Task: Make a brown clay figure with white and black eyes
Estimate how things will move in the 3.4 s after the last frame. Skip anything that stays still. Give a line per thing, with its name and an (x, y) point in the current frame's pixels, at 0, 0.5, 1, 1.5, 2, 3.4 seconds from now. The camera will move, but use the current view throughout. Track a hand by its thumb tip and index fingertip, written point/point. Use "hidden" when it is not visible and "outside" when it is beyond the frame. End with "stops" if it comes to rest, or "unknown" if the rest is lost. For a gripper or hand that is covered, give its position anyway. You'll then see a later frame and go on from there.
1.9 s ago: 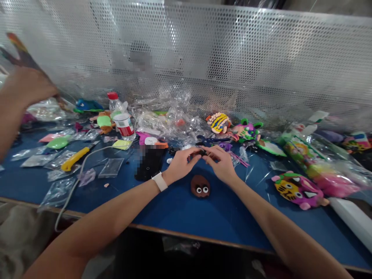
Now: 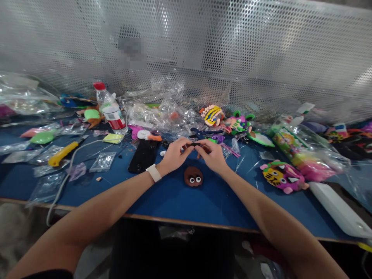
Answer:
left hand: (193, 147)/(193, 147) (193, 145)/(194, 147) (194, 147)/(194, 149) (194, 147)/(192, 149) (194, 146)/(190, 152) (187, 161)/(196, 166)

